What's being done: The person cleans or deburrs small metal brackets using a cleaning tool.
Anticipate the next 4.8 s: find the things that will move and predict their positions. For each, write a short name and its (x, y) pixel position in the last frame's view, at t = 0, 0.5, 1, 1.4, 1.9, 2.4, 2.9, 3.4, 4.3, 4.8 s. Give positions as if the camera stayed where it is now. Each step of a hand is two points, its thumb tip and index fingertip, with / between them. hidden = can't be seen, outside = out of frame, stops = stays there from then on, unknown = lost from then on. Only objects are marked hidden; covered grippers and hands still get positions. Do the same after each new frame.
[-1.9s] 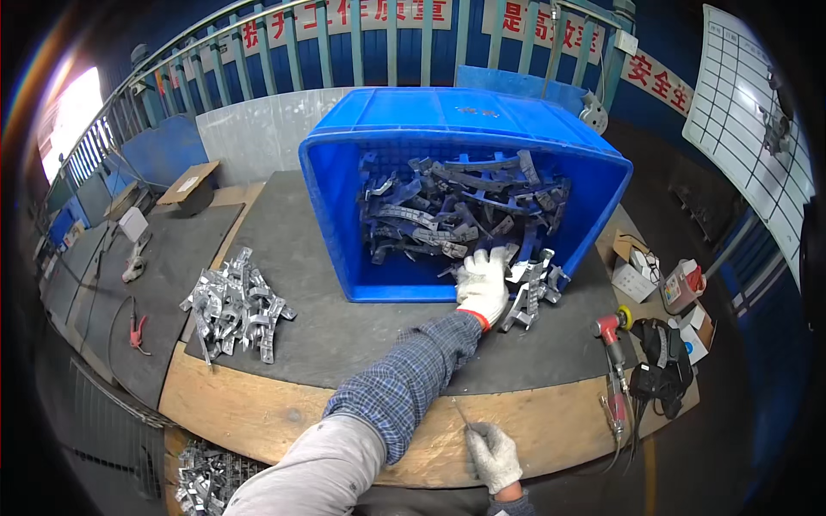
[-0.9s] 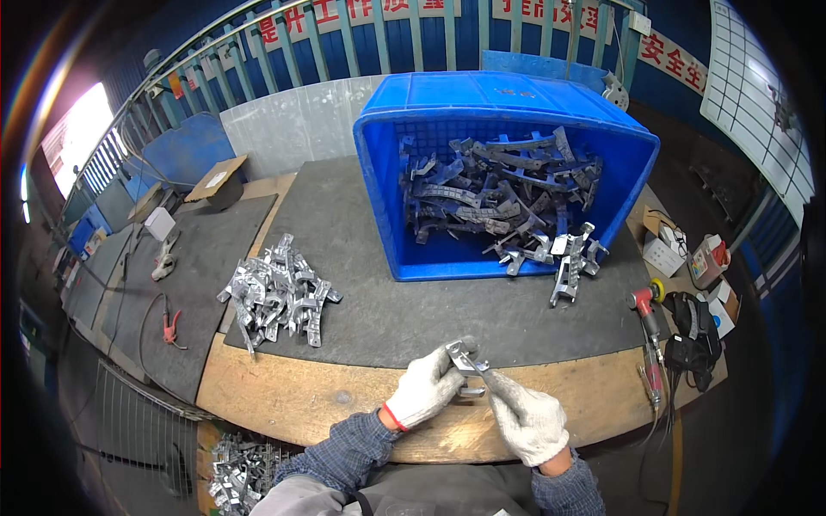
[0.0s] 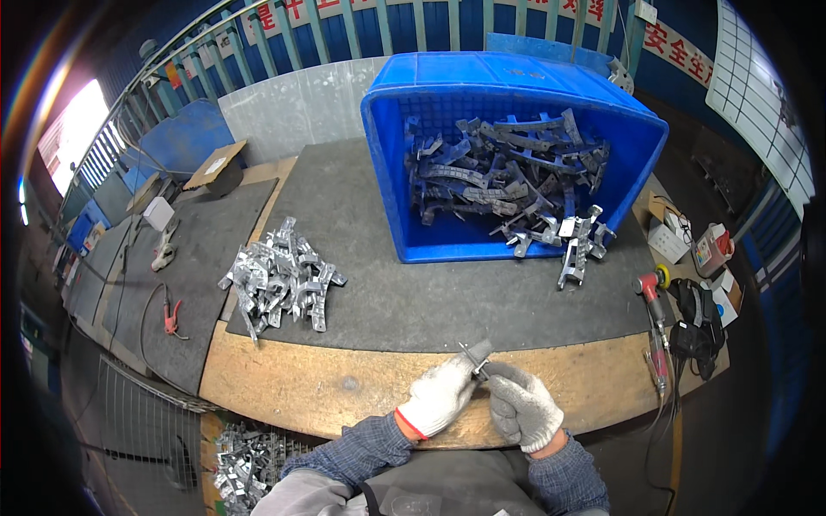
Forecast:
thin metal deburring tool: (483, 370) (478, 370) (491, 374) (499, 376) (503, 370) (509, 386) (503, 371) (563, 355) (490, 360) (482, 365)
curved metal bracket: (476, 365) (414, 326) (484, 382) (364, 288) hidden hidden hidden hidden hidden hidden
curved metal bracket: (573, 257) (573, 257) (573, 257) (573, 257) (573, 257) (574, 255) (497, 305) (508, 327) (476, 348) (473, 361)
curved metal bracket: hidden hidden hidden hidden hidden (576, 258) (502, 305) (516, 340) (508, 331) (508, 331)
left hand: (470, 380)/(487, 346) (412, 322)/(407, 303) (481, 390)/(480, 358) (360, 313)/(363, 287) (423, 256)/(414, 222) (579, 276)/(557, 264) (478, 336)/(472, 319) (492, 345)/(495, 318) (472, 355)/(475, 333) (467, 376)/(479, 346)
right hand: (499, 383)/(480, 376) (496, 395)/(493, 378) (495, 392)/(498, 385) (512, 398)/(513, 398) (514, 387)/(514, 386) (512, 394)/(509, 389) (514, 390)/(508, 386) (562, 372)/(553, 372) (498, 387)/(495, 360) (492, 385)/(487, 362)

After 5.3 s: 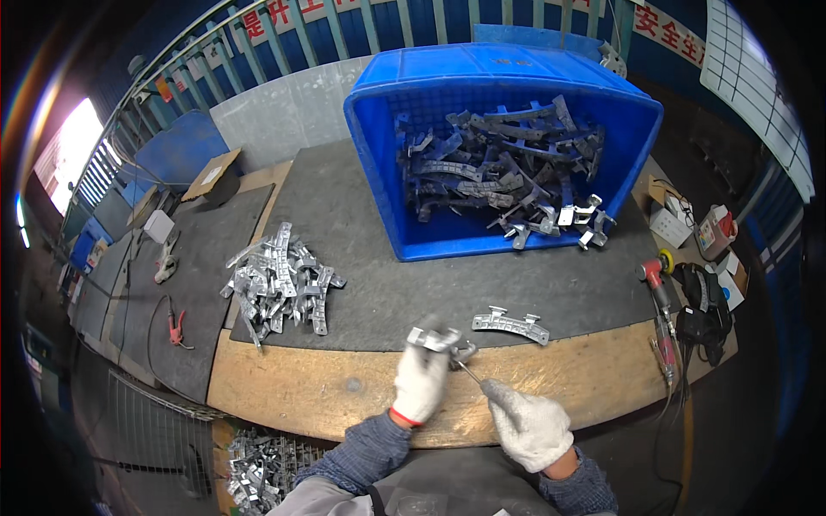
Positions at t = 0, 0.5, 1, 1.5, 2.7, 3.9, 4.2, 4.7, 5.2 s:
thin metal deburring tool: (470, 373) (479, 375) (489, 379) (497, 383) (500, 350) (476, 365) (489, 367) (506, 370) (496, 370)
curved metal bracket: (441, 343) (429, 349) (493, 386) (303, 287) hidden hidden hidden hidden hidden
curved metal bracket: (511, 324) (511, 324) (511, 324) (511, 324) (480, 345) (431, 331) (504, 384) (270, 255) (287, 259)
left hand: (447, 349)/(439, 321) (429, 350)/(417, 321) (485, 392)/(489, 354) (312, 298)/(294, 279) (477, 348)/(475, 320) (430, 329)/(417, 301) (499, 390)/(497, 350) (278, 269)/(253, 259) (485, 247)/(476, 221)
right hand: (495, 406)/(490, 385) (495, 400)/(493, 384) (497, 397)/(496, 400) (507, 398)/(507, 389) (513, 377)/(512, 351) (494, 389)/(491, 372) (505, 389)/(508, 371) (516, 383)/(521, 380) (506, 386)/(512, 381)

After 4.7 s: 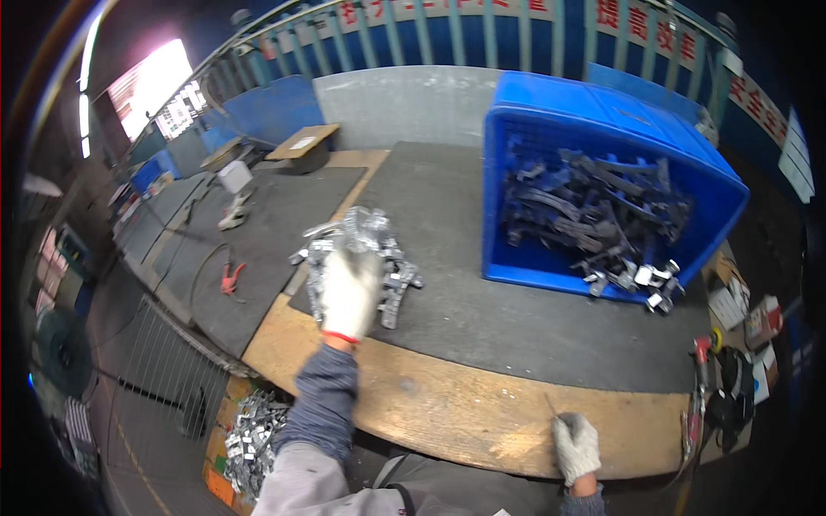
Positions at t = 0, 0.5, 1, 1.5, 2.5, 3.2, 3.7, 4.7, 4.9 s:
thin metal deburring tool: (552, 408) (544, 406) (546, 404) (560, 399) (545, 394) (538, 403) (533, 403) (542, 411) (537, 413)
curved metal bracket: (361, 239) (376, 248) stops
curved metal bracket: hidden (607, 281) (609, 289) (539, 366) (533, 396) (499, 374) (545, 452) hidden hidden
left hand: (373, 256)/(346, 238) (570, 288)/(567, 260) (608, 288)/(586, 272) (532, 382)/(541, 359) (524, 402)/(534, 377) (504, 376)/(502, 352) (538, 448)/(557, 423) (566, 240)/(556, 197) (556, 199)/(556, 161)
right hand: (558, 422)/(562, 421) (549, 423)/(554, 420) (551, 423)/(552, 418) (560, 421)/(559, 417) (551, 424)/(557, 401) (545, 432)/(547, 415) (549, 432)/(545, 429) stops

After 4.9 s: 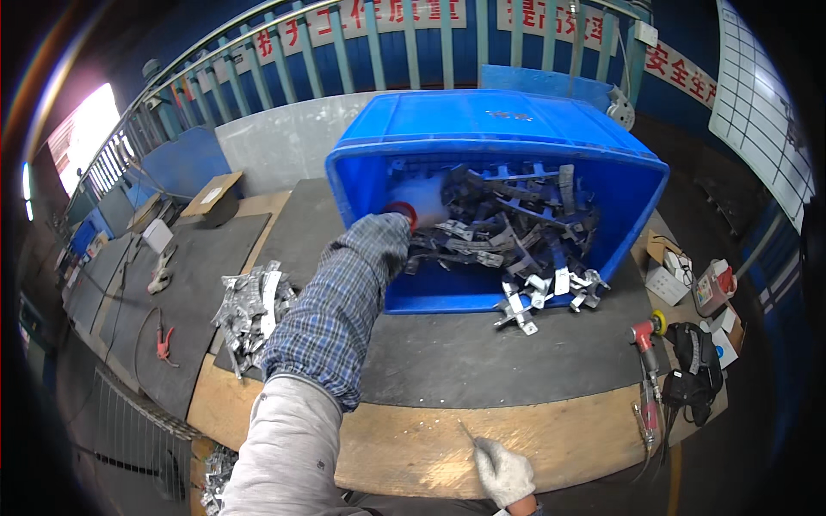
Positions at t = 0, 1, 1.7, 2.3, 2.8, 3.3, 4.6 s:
thin metal deburring tool: (469, 435) (504, 412) (511, 409) (508, 407) (457, 417) (456, 425) (458, 431)
curved metal bracket: hidden (465, 348) (492, 365) (457, 366) (444, 412) (447, 422) (380, 362)
curved metal bracket: hidden (441, 392) (441, 427) (440, 456) stops
left hand: (450, 216)/(447, 176) (447, 384)/(448, 364) (482, 374)/(480, 337) (449, 380)/(447, 343) (448, 412)/(456, 386) (438, 425)/(456, 400) (369, 380)/(368, 355)
right hand: (479, 453)/(483, 443) (507, 436)/(509, 427) (512, 433)/(515, 423) (511, 433)/(515, 422) (475, 448)/(472, 425) (468, 449)/(463, 425) (473, 451)/(477, 441)

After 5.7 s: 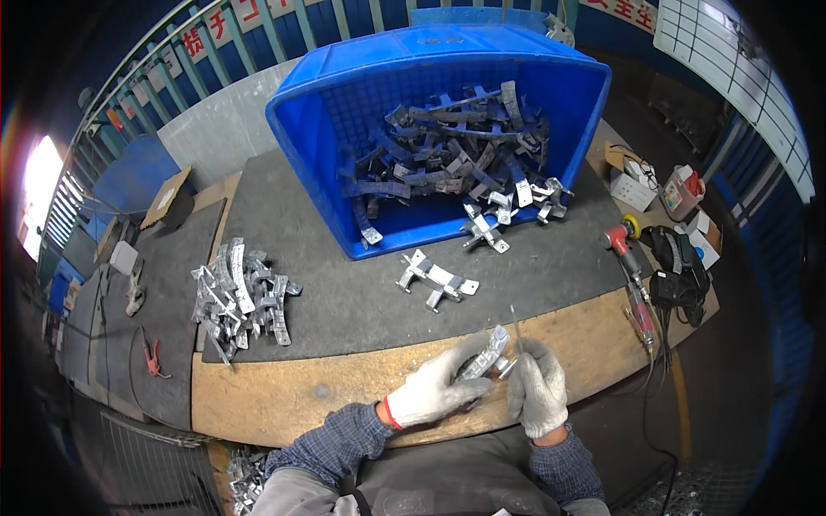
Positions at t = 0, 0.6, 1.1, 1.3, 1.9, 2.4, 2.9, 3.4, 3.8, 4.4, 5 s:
thin metal deburring tool: (518, 330) (471, 337) (502, 343) (493, 345) (443, 365) (448, 364) (454, 369) (439, 366) (459, 377) (461, 376) (501, 333)
curved metal bracket: (485, 357) (476, 442) (466, 421) (472, 408) (433, 376) (440, 371) (391, 351) (452, 420) (344, 323) (305, 347) (305, 347)
curved metal bracket: (438, 279) (438, 279) (438, 279) (438, 279) (438, 279) (438, 279) (438, 279) (438, 279) (438, 279) (439, 277) (461, 288)
left hand: (489, 387)/(489, 341) (489, 442)/(504, 419) (457, 412)/(484, 378) (464, 415)/(469, 371) (437, 369)/(444, 351) (439, 380)/(440, 343) (388, 341)/(374, 318) (458, 409)/(458, 401) (343, 335)/(337, 317) (432, 296)/(449, 271) (454, 302)/(451, 262)
right hand: (520, 363)/(514, 353) (488, 363)/(479, 351) (502, 372)/(489, 368) (488, 374)/(486, 369) (466, 388)/(456, 364) (469, 393)/(465, 369) (478, 395)/(472, 377) (469, 386)/(467, 375) (475, 393)/(475, 383) (475, 392)/(478, 381) (510, 363)/(513, 353)

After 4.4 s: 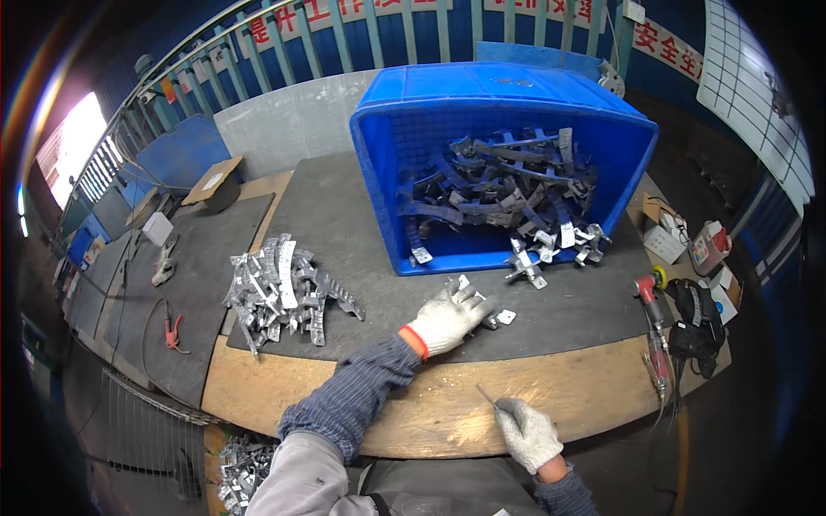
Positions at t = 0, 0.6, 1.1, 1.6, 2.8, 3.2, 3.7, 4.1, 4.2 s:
thin metal deburring tool: (487, 397) (530, 363) (557, 364) (527, 380) (479, 382) (477, 389) (476, 397) (490, 387) (490, 386)
curved metal bracket: (480, 303) (500, 315) (509, 322) (484, 374) (423, 343) (466, 396) (445, 358) (353, 318) (353, 318)
curved metal bracket: hidden (514, 292) (519, 296) (497, 334) stops
left hand: (471, 320)/(490, 298) (492, 328)/(494, 291) (512, 318)/(493, 280) (491, 379)/(497, 358) (419, 337)/(412, 315) (461, 398)/(456, 361) (426, 368)/(433, 338) (431, 331)/(427, 301) (468, 337)/(468, 307)
right hand: (498, 414)/(502, 405) (535, 391)/(538, 382) (556, 391)/(554, 385) (540, 404)/(542, 384) (497, 412)/(495, 394) (492, 410)/(494, 401) (491, 413)/(491, 412) (503, 407)/(501, 408) (505, 408)/(504, 408)

